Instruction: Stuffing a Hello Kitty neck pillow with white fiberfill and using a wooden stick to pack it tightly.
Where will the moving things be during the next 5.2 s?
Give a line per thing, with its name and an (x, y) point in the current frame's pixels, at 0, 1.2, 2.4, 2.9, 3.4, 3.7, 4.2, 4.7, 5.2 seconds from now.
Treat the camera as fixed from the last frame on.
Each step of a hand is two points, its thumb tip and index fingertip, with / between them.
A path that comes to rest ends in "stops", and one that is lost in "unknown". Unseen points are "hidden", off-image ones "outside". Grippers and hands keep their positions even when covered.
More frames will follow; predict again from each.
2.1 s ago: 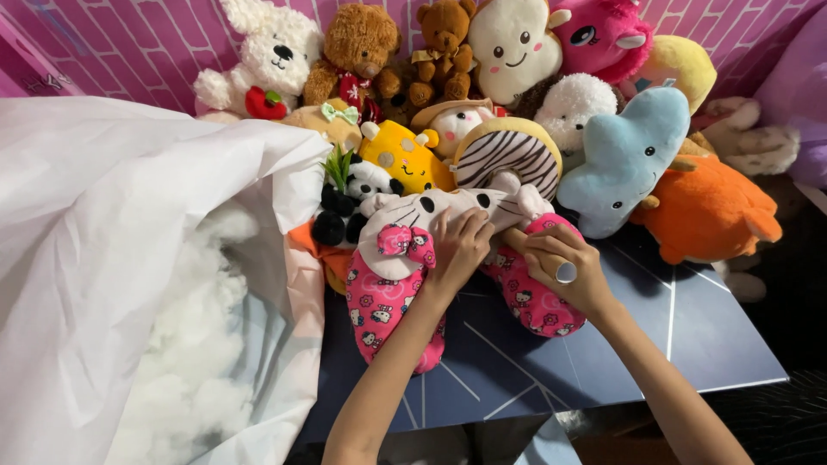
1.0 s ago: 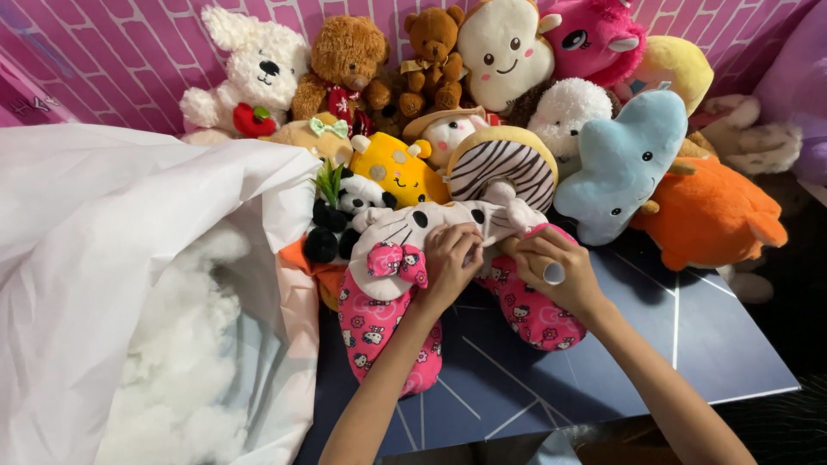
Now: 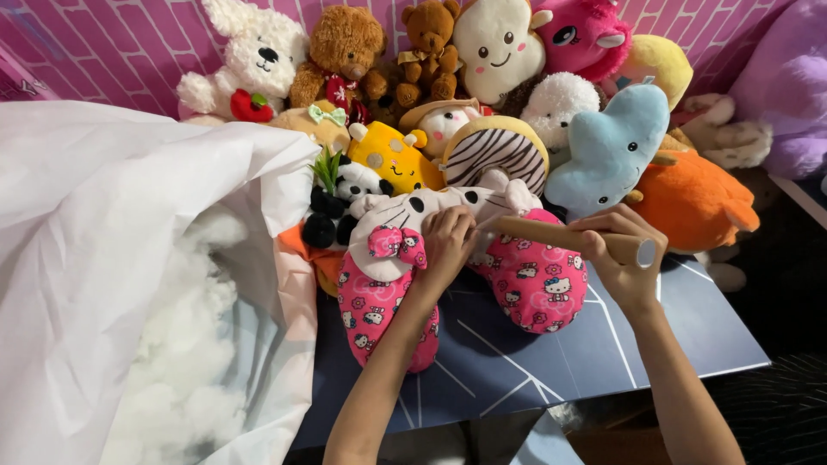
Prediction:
wooden stick with a pale end: (569, 239) (532, 239) (531, 236) (544, 233) (537, 217) (506, 220) (536, 220) (501, 244) (490, 237)
left hand: (478, 230)/(472, 227) (487, 221)/(481, 220) (472, 242)/(475, 220) (472, 226)/(469, 221) (468, 226)/(469, 224) (469, 220)/(467, 224) (462, 226)/(473, 216) (446, 257)/(458, 238) (447, 279)/(446, 259)
right hand: (582, 230)/(573, 231) (518, 236)/(520, 233) (529, 235)/(527, 241) (543, 226)/(547, 244) (529, 204)/(533, 213) (490, 215)/(495, 219) (533, 209)/(534, 216) (481, 242)/(488, 245) (473, 238)/(485, 233)

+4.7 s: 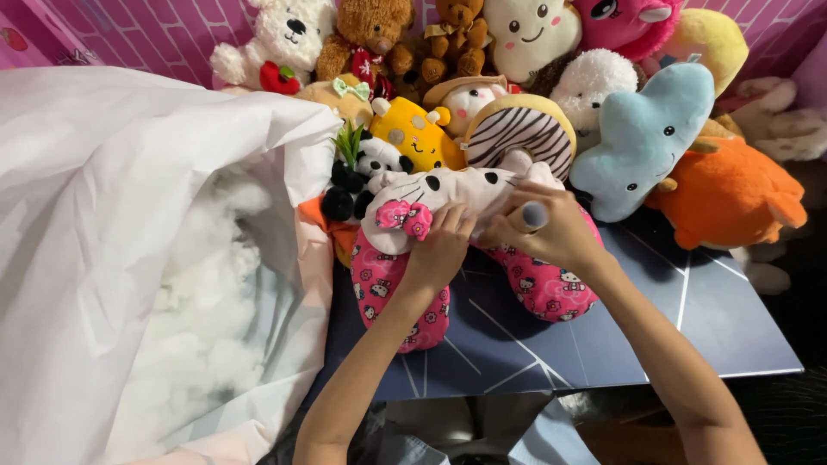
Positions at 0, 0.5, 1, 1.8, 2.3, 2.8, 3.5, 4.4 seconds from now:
wooden stick with a pale end: (512, 223) (503, 217) (504, 231) (524, 207) (521, 201) (502, 209) (508, 214) (614, 244)
left hand: (461, 237)/(474, 218) (460, 258)/(460, 239) (457, 260)/(462, 239) (461, 258)/(466, 241) (460, 261)/(463, 243) (461, 262)/(465, 243) (464, 261)/(466, 242) (371, 242)/(370, 217)
right hand: (491, 220)/(499, 223) (486, 217)/(498, 213) (489, 227)/(492, 228) (510, 200)/(518, 203) (503, 197)/(511, 199) (487, 210)/(495, 207) (485, 211)/(494, 213) (602, 246)/(608, 233)

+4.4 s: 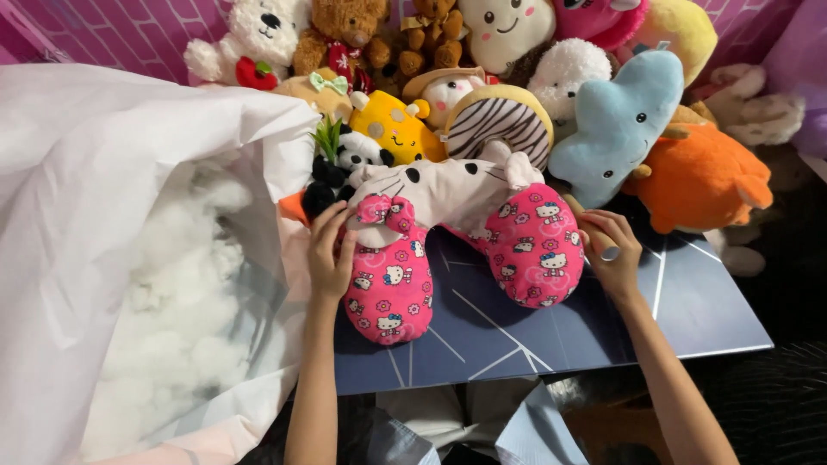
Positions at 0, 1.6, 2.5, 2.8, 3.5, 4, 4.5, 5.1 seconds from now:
clump of white fiberfill: hidden (207, 379) (360, 265) (478, 203) (491, 202) hidden hidden hidden
left hand: (351, 232)/(349, 208) (189, 430)/(143, 438) (266, 391)/(221, 339) (389, 261)/(377, 243) (472, 220)/(480, 197) (471, 223)/(471, 219) (469, 221)/(480, 201) (483, 221)/(474, 228)
right hand: (578, 230)/(583, 217) (216, 392)/(186, 372) (377, 276)/(362, 249) (486, 212)/(483, 191) (488, 219)/(497, 199) (500, 196)/(506, 190) (488, 207)/(500, 198) (493, 219)/(498, 209)

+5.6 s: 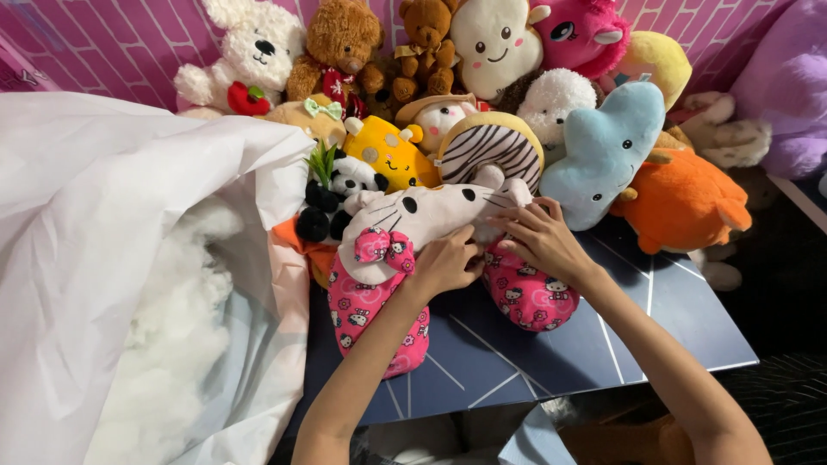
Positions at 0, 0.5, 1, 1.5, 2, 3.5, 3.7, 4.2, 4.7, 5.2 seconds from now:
wooden stick with a pale end: hidden hidden hidden (625, 234) (654, 208) (497, 222) (516, 213) (505, 218) (502, 225) (518, 210)
left hand: (481, 266)/(472, 257) (463, 251)/(468, 242) (465, 242)/(471, 192) (465, 241)/(467, 191) (466, 238)/(466, 190) stops
right hand: (493, 244)/(500, 231) (584, 222)/(555, 204) (565, 280)/(574, 263) (646, 222)/(654, 228) (702, 176)/(671, 201) (476, 215)/(491, 235) (503, 197)/(510, 217) (487, 200)/(491, 219) (489, 208)/(492, 226) (505, 192)/(511, 212)

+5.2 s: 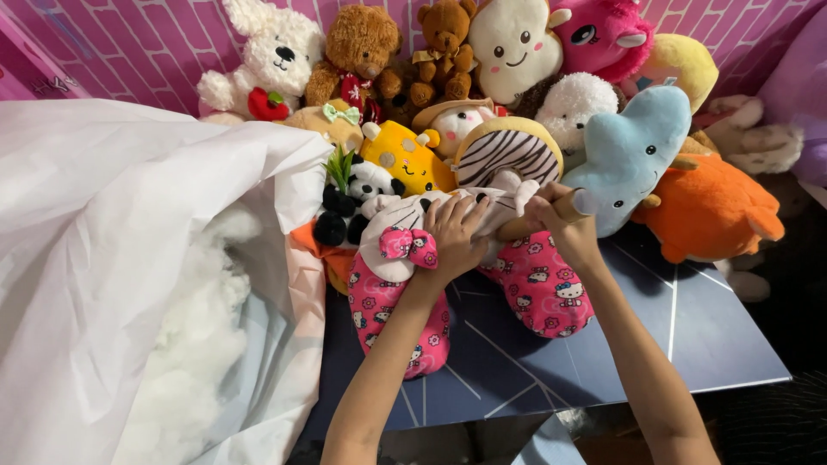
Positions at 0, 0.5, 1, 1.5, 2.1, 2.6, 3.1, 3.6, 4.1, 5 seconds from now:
wooden stick with a pale end: (541, 217) (547, 204) (563, 196) (539, 215) (568, 222) (568, 235) (558, 242) (545, 250) (545, 252) (546, 245)
left hand: (485, 240)/(489, 200) (479, 250)/(488, 202) (482, 245)/(491, 201) (483, 230)/(486, 199) (491, 234)/(500, 202) (480, 235)/(480, 228) (482, 237)/(478, 232) (471, 228)/(480, 223) (481, 246)/(480, 222) (470, 245)/(474, 226)
right hand: (528, 198)/(534, 218) (532, 188)/(535, 205) (548, 178)/(555, 198) (521, 202)/(522, 215) (559, 201)/(564, 225) (565, 230)/(558, 234) (554, 237)/(549, 238) (543, 249)/(539, 252) (539, 251)/(538, 253) (540, 236)/(537, 238)

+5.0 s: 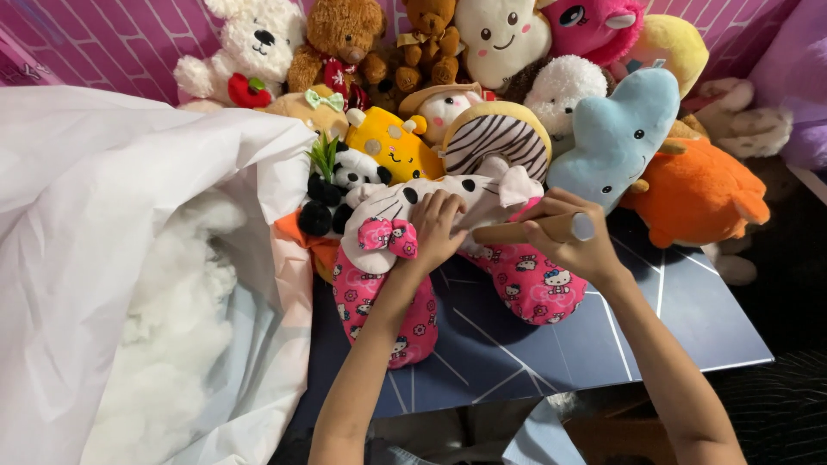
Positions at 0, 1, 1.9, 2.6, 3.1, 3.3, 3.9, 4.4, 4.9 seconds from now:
wooden stick with a pale end: (531, 231) (520, 224) (553, 211) (556, 204) (552, 204) (560, 203) (525, 222) (538, 212) (547, 199)
left hand: (458, 232)/(460, 213) (461, 225)/(460, 223) (475, 233)/(461, 223) (465, 238)/(460, 219) (473, 245)/(467, 216) (473, 252)/(464, 215) (467, 248)/(466, 215) (457, 217)/(463, 215) (461, 236)/(466, 221)
right hand: (525, 222)/(522, 224) (510, 217)/(506, 216) (543, 199)/(541, 204) (552, 190)/(549, 195) (549, 188)/(541, 197) (556, 189)/(552, 196) (519, 211)/(520, 216) (528, 200)/(530, 207) (544, 185)/(548, 198)

